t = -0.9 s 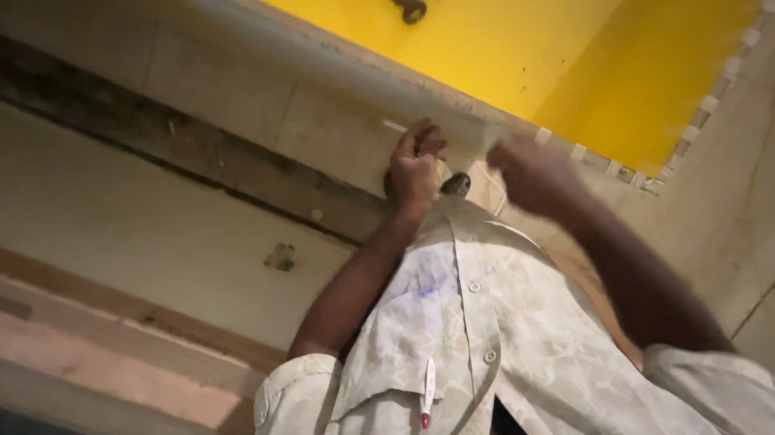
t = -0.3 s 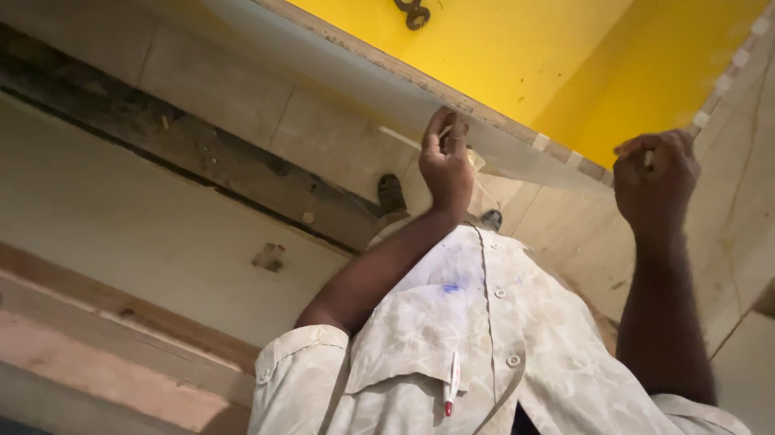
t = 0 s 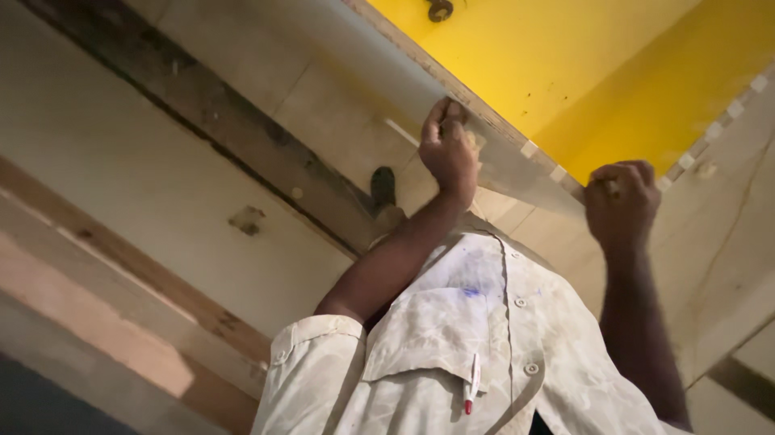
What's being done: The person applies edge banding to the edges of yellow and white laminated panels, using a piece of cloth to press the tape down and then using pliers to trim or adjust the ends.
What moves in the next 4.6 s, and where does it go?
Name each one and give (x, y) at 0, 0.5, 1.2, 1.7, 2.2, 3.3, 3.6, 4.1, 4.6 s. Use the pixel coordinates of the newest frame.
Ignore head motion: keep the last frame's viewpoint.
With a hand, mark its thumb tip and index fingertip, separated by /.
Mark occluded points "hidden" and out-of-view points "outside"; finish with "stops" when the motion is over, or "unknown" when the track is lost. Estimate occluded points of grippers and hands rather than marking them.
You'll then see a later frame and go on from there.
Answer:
crumpled wad of masking tape: (475, 143) (471, 148) (455, 149) (462, 165) (521, 234) (527, 56) (500, 49) (500, 43) (501, 35)
short strip of masking tape: (529, 149) (529, 149) (529, 149) (529, 149) (529, 149) hidden hidden hidden (519, 132)
left hand: (453, 113)/(452, 102) (447, 98)/(446, 96) (448, 99)/(446, 97) (457, 119)/(456, 140) (539, 189)/(555, 182) outside (503, 54)/(504, 5) (504, 51)/(509, 15) (506, 44)/(511, 9)
right hand: (601, 178)/(601, 180) (589, 176)/(591, 180) (601, 168)/(602, 172) (625, 162)/(642, 162) (546, 197)/(546, 167) (515, 163)/(527, 124) (505, 155)/(518, 137) (508, 143)/(522, 124) (532, 126)/(534, 118)

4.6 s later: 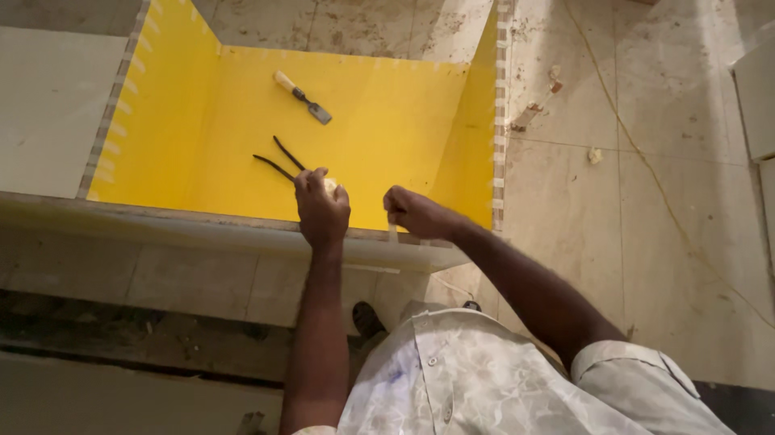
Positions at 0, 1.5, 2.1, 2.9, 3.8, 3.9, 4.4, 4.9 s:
right hand: (391, 223)/(390, 217) (404, 243)/(421, 228) (426, 228)/(422, 219) (411, 240)/(417, 223) (429, 224)/(436, 215) (432, 214)/(435, 201) (426, 223)/(428, 214) (429, 222)/(437, 212)

